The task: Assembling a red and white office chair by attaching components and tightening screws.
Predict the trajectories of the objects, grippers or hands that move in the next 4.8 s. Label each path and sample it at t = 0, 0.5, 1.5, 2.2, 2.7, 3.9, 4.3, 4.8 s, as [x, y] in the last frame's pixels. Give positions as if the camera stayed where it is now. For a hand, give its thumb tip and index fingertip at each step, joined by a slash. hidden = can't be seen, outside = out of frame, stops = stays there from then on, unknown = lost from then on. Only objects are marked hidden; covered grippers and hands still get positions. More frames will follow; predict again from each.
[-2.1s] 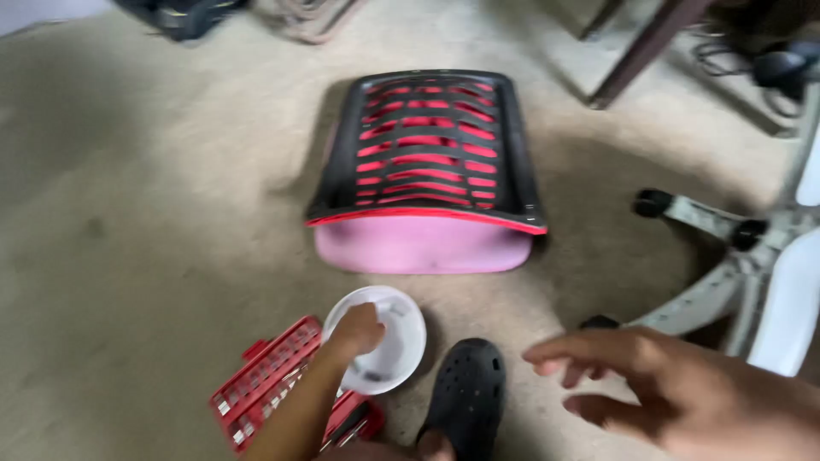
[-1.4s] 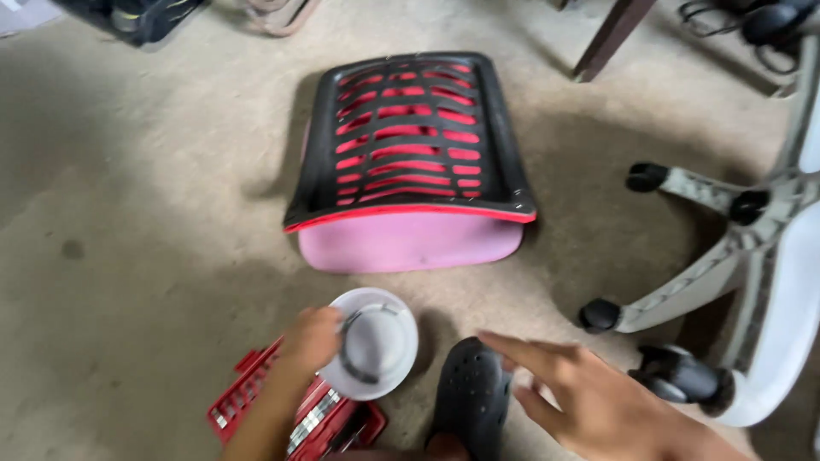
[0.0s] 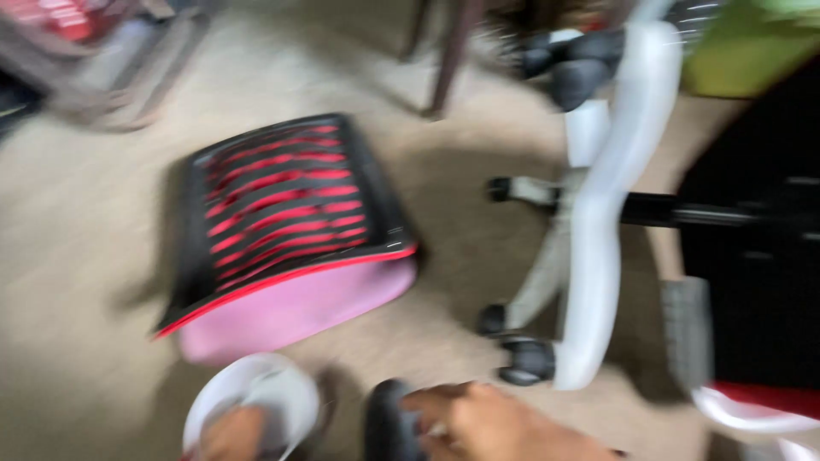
white plastic bowl: [254, 407] [256, 410] [261, 414] [285, 392] [285, 392] hidden hidden hidden
silver screw: hidden hidden hidden hidden [317, 328] outside outside outside
left hand: [279, 424]/[281, 426] [302, 354]/[306, 352] [237, 424]/[239, 415] [277, 365]/[267, 369] [305, 338]/[302, 330] outside outside outside
right hand: [439, 443]/[409, 406] [572, 460]/[538, 410] outside/[374, 455] outside/[430, 432] unknown

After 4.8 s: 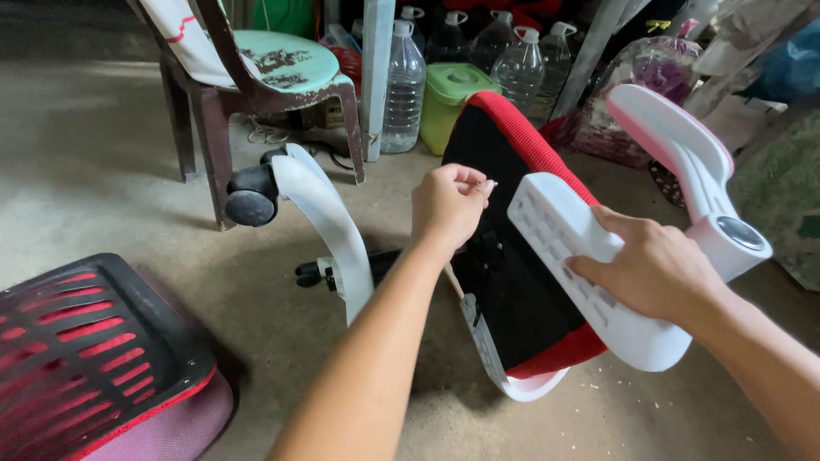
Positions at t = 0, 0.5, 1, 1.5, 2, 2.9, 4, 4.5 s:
white armrest with pink pad: [660, 243] [624, 238] [638, 246] [654, 259] [635, 264] [585, 235] stops
silver screw: [491, 184] [495, 200] [497, 203] [517, 199] [526, 201] [507, 201] [517, 198] [515, 199]
left hand: [491, 186]/[484, 186] [485, 200]/[481, 201] [489, 199]/[487, 199] [508, 200]/[507, 195] [528, 203]/[522, 199] [503, 203]/[499, 204] [517, 200]/[513, 199] [512, 202]/[513, 196]
right hand: [572, 267]/[596, 211] [591, 264]/[619, 211] [654, 295]/[649, 254] [684, 316]/[682, 266] [651, 310]/[660, 255] [590, 268]/[603, 207] [577, 266]/[591, 212] [573, 265]/[588, 214]

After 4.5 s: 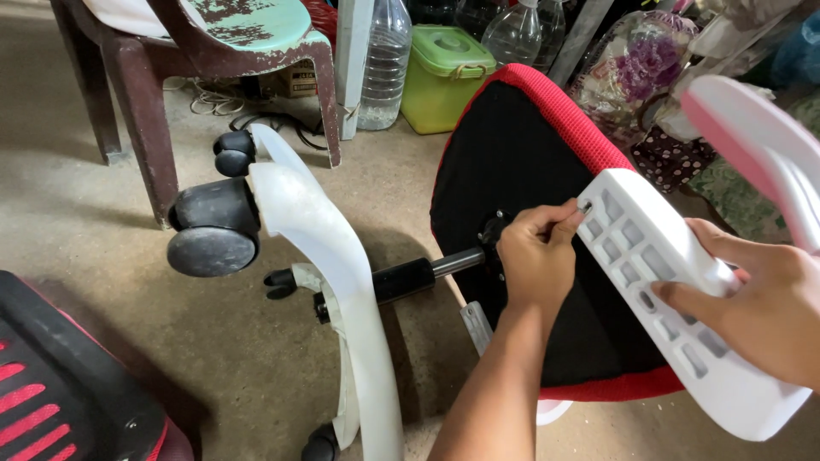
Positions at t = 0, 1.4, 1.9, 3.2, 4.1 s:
white armrest with pink pad: [698, 262] [725, 269] [701, 277] outside outside
silver screw: [583, 209] [586, 206] [602, 201] hidden hidden
left hand: [579, 214]/[578, 205] [588, 212]/[581, 200] [599, 205]/[588, 200] [548, 230]/[552, 215] [594, 286]/[613, 291]
right hand: [657, 296]/[667, 229] [657, 300]/[695, 230] [670, 305]/[707, 275] [636, 323]/[665, 241] [650, 288]/[634, 237]

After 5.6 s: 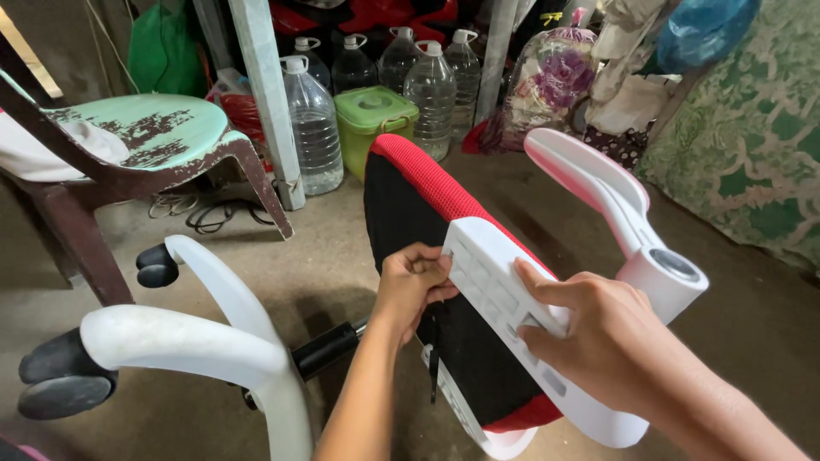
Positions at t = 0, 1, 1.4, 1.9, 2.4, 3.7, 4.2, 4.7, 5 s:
white armrest with pink pad: [602, 288] [577, 292] [588, 290] [606, 283] [602, 288] [613, 296] [626, 312] [626, 317] [618, 301]
left hand: [449, 255]/[451, 256] [448, 253]/[453, 254] [446, 254]/[451, 254] [450, 258]/[454, 255] [450, 257]/[443, 251] [440, 264]/[431, 256] [452, 288]/[442, 272] outside unknown
right hand: [529, 340]/[523, 280] [527, 399]/[556, 272] [492, 356]/[524, 244] [461, 280]/[477, 210] [467, 281]/[476, 222] [465, 289]/[477, 220] [474, 289]/[486, 228] [480, 284]/[492, 227] [478, 277]/[487, 223]

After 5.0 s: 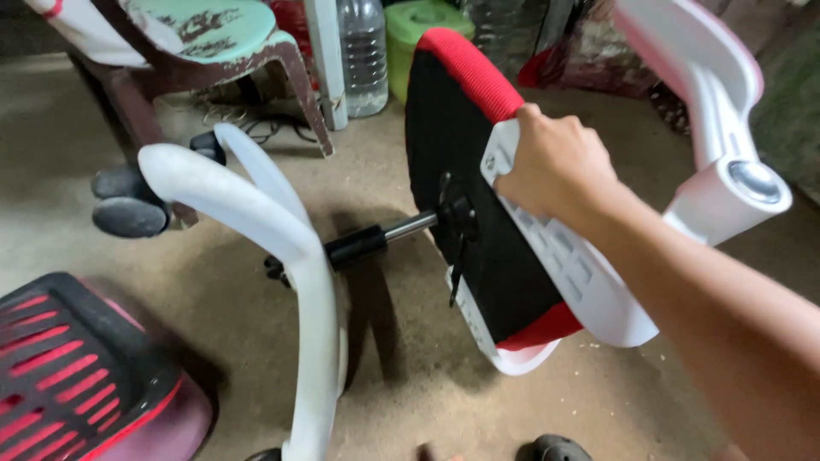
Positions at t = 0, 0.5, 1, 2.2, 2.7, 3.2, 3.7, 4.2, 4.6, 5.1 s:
white armrest with pink pad: [666, 211] [680, 200] [677, 194] [686, 212] [685, 210] [691, 211] [684, 208] [678, 204] [679, 204] [672, 201]
ratchet wrench with red and black handle: [459, 436] [444, 366] [430, 366] [437, 373] [433, 380] [386, 399] [369, 392] stops
small metal hex bit socket: hidden hidden hidden hidden hidden [440, 338] [432, 316] [421, 284] [469, 180] [468, 179]

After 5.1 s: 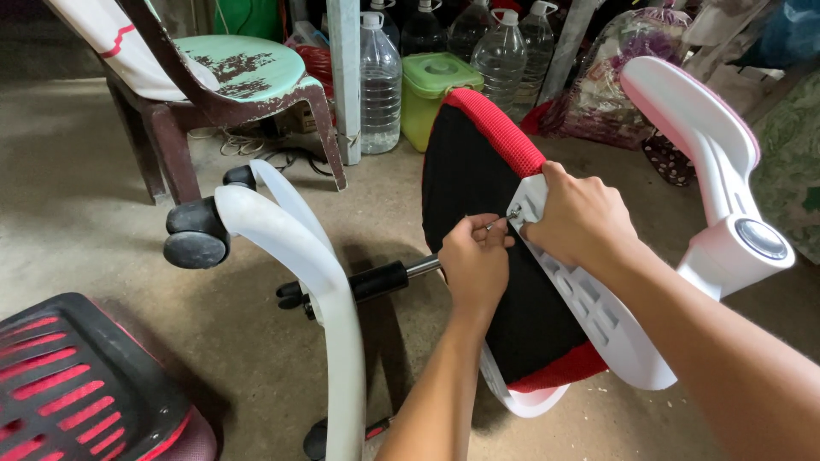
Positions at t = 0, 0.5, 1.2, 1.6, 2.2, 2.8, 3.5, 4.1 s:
small metal hex bit socket: [495, 225] [504, 218] [500, 216] [508, 216] stops
left hand: [501, 221]/[497, 220] [506, 212]/[504, 219] [510, 211]/[498, 206] [511, 204]/[506, 228] [499, 221]/[509, 211] [505, 201]/[501, 217] [509, 215]/[507, 204] [506, 191]/[511, 212]

